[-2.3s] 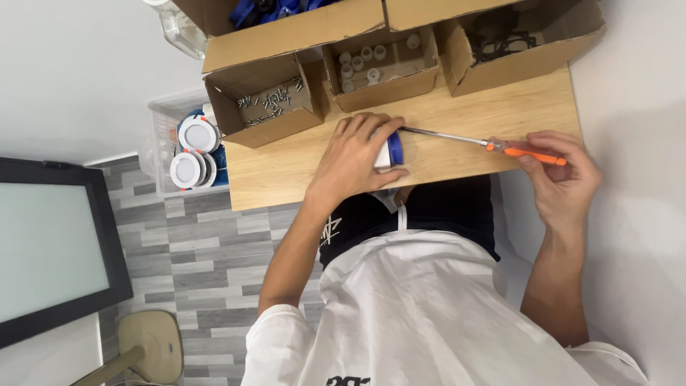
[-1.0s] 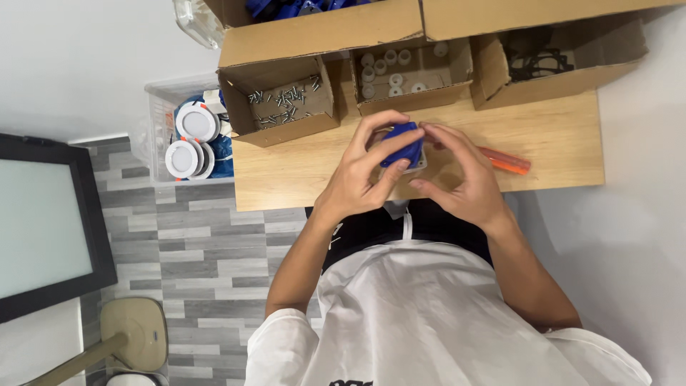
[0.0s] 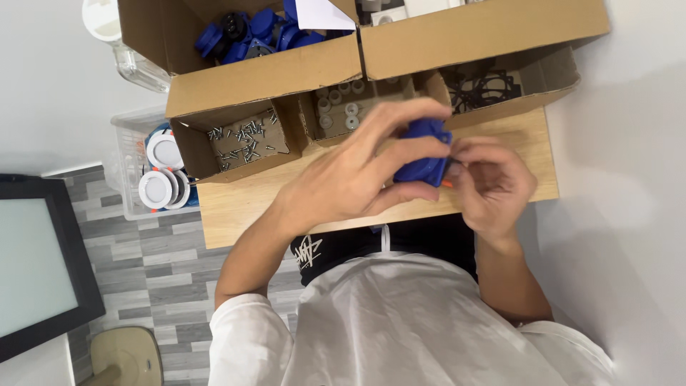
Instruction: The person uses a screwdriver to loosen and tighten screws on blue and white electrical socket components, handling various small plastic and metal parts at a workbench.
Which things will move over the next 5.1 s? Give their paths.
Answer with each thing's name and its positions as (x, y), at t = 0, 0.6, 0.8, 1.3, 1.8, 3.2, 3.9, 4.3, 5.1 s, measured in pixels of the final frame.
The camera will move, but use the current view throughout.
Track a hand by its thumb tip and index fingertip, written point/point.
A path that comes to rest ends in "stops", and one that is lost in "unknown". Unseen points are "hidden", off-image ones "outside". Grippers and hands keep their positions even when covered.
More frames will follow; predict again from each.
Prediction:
orange-handled screwdriver: (447, 183) (447, 183) (414, 167) (430, 158) (537, 35) (392, 6) (360, 27) (362, 35) (322, 23)
blue socket with hinged lid: (422, 153) (67, 154) (17, 143) outside outside outside (103, 7) (77, 6) outside
left hand: (434, 196)/(444, 149) (183, 110)/(148, 5) (151, 80)/outside outside outside outside outside outside outside
right hand: (451, 161)/(461, 158) (492, 120)/(496, 111) (415, 169)/(412, 149) (437, 167)/(428, 153) (561, 44)/(543, 29) outside/(391, 2) (420, 2)/(352, 14) (447, 3)/(357, 19) outside/(319, 16)

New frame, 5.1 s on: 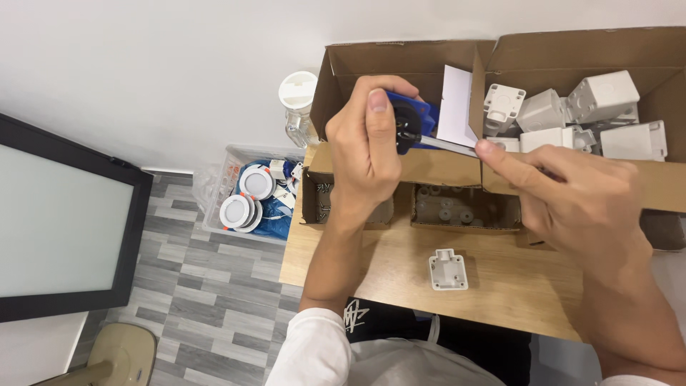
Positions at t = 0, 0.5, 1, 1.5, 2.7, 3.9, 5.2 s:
orange-handled screwdriver: (488, 155) (483, 167) (539, 183) (502, 176) (498, 151) (560, 143) (556, 165)
blue socket with hinged lid: (405, 121) (400, 128) (359, 125) (402, 133) (349, 99) (468, 139) (509, 147)
left hand: (375, 96)/(411, 95) (372, 109)/(411, 102) (321, 107)/(361, 93) (367, 116)/(405, 101) (313, 94)/(351, 71) (508, 196)/(473, 92) (474, 137)/(543, 99)
right hand: (548, 149)/(482, 148) (525, 156)/(482, 157) (597, 171)/(552, 166) (525, 157)/(501, 162) (508, 138)/(492, 137) (537, 144)/(551, 118) (506, 182)/(543, 120)

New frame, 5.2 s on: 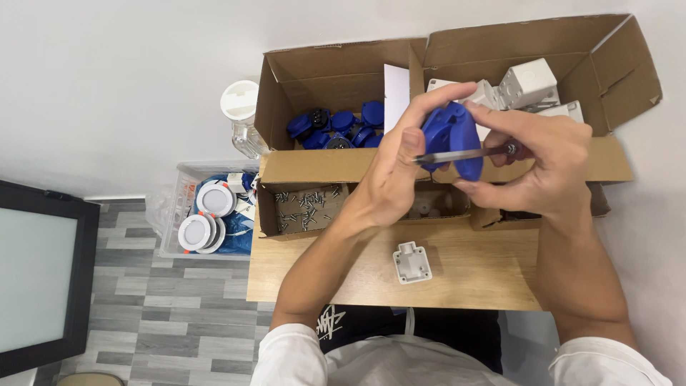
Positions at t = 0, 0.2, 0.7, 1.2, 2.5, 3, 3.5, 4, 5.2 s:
orange-handled screwdriver: (493, 151) (511, 149) (543, 113) (535, 98) (484, 173) (478, 174) (519, 166) (511, 157) (528, 161)
blue socket with hinged lid: (448, 139) (445, 143) (440, 150) (435, 148) (442, 146) (441, 141) (437, 142) (439, 134) (435, 136)
left hand: (408, 135)/(470, 91) (413, 125)/(470, 99) (412, 117)/(469, 107) (403, 106)/(469, 114) (420, 127)/(470, 107) (427, 139)/(465, 102) (447, 168)/(466, 106) (452, 169)/(450, 91) (435, 135)/(434, 82)
right hand: (452, 173)/(477, 110) (477, 176)/(478, 117) (534, 145)/(512, 158) (531, 124)/(458, 122) (435, 182)/(476, 125) (435, 174)/(470, 120) (477, 165)/(480, 102) (464, 145)/(474, 107) (465, 145)/(473, 120)

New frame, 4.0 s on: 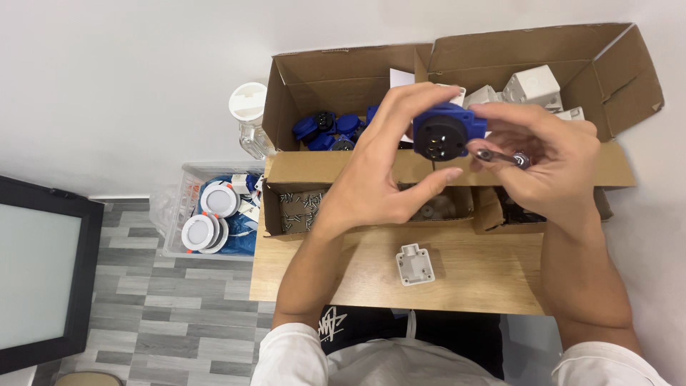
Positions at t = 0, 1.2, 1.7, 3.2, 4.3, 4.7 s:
orange-handled screwdriver: (514, 160) (531, 164) (535, 148) (520, 153) (419, 260) (414, 258)
blue socket with hinged lid: (446, 133) (442, 135) (445, 127) (412, 136) (341, 116) (341, 116)
left hand: (457, 170)/(456, 94) (441, 136)/(441, 85) (450, 150)/(451, 103) (423, 144)/(444, 108) (363, 97)/(346, 74) (359, 93)/(346, 77)
right hand: (469, 147)/(478, 111) (470, 147)/(478, 123) (483, 135)/(487, 97) (457, 134)/(469, 123) (422, 290)/(397, 248) (426, 273)/(412, 267)

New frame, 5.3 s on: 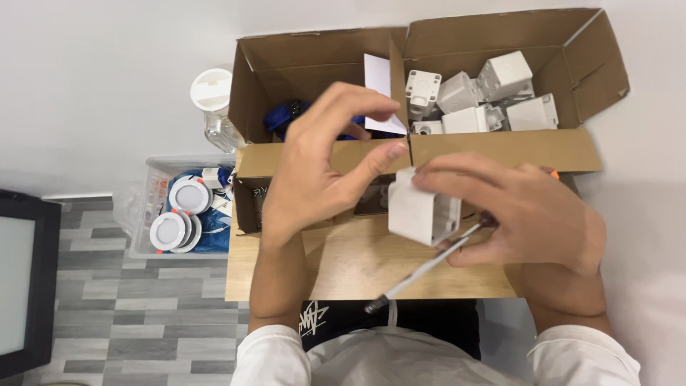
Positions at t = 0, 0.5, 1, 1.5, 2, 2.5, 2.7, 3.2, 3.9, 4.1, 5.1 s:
orange-handled screwdriver: (466, 236) (494, 229) (502, 233) (502, 229) (515, 230) (532, 212) (501, 242) (448, 292) (516, 295) (481, 284) (433, 262)
white square socket housing: (423, 208) (457, 180) (468, 181) (464, 176) (442, 182) (377, 259) (373, 256) (377, 255) stops
left hand: (403, 143)/(399, 114) (453, 208)/(459, 126) (446, 201)/(466, 126) (444, 195)/(460, 131) (432, 231)/(399, 154) (383, 284)/(369, 238) (382, 276)/(363, 239) (384, 280)/(357, 231) (371, 293)/(353, 271) (374, 280)/(345, 242) (380, 263)/(362, 233)
right hand: (444, 251)/(423, 184) (450, 218)/(471, 154) (445, 219)/(480, 148) (440, 211)/(485, 142) (467, 234)/(494, 161) (498, 206)/(495, 240) (524, 225)/(486, 251) (464, 297)/(449, 288) (518, 281)/(521, 305) (457, 288)/(455, 275) (391, 264)/(394, 266)

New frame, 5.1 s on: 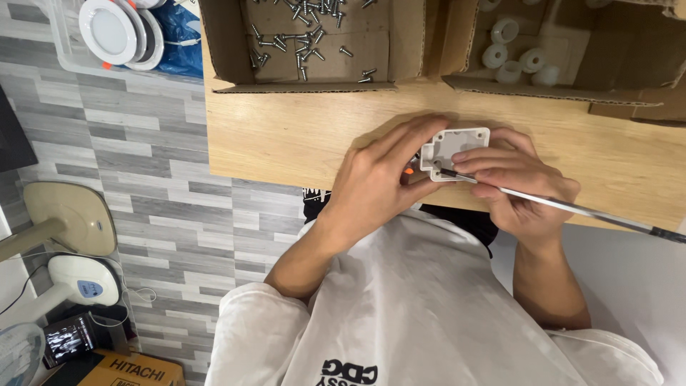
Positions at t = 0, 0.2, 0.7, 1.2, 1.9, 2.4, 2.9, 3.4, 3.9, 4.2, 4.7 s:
orange-handled screwdriver: (560, 205) (559, 204) (559, 202) (558, 205) (559, 209) (535, 221) (528, 224) (536, 225) (525, 232) (513, 234) (513, 241)
left hand: (457, 177)/(445, 123) (455, 176)/(447, 120) (453, 176)/(447, 122) (446, 177)/(446, 122) (443, 177)/(447, 121) (445, 173)/(448, 120) (439, 173)/(449, 119) (449, 180)/(452, 127) (441, 179)/(451, 126) stops
right hand: (479, 186)/(479, 185) (474, 184)/(478, 184) (477, 182)/(481, 184) (475, 183)/(483, 187) (483, 195)/(477, 191) (463, 189)/(473, 194) (459, 192)/(469, 192) (476, 197)/(471, 195) (463, 198)/(469, 196) (456, 200)/(463, 193) (458, 201)/(465, 200)

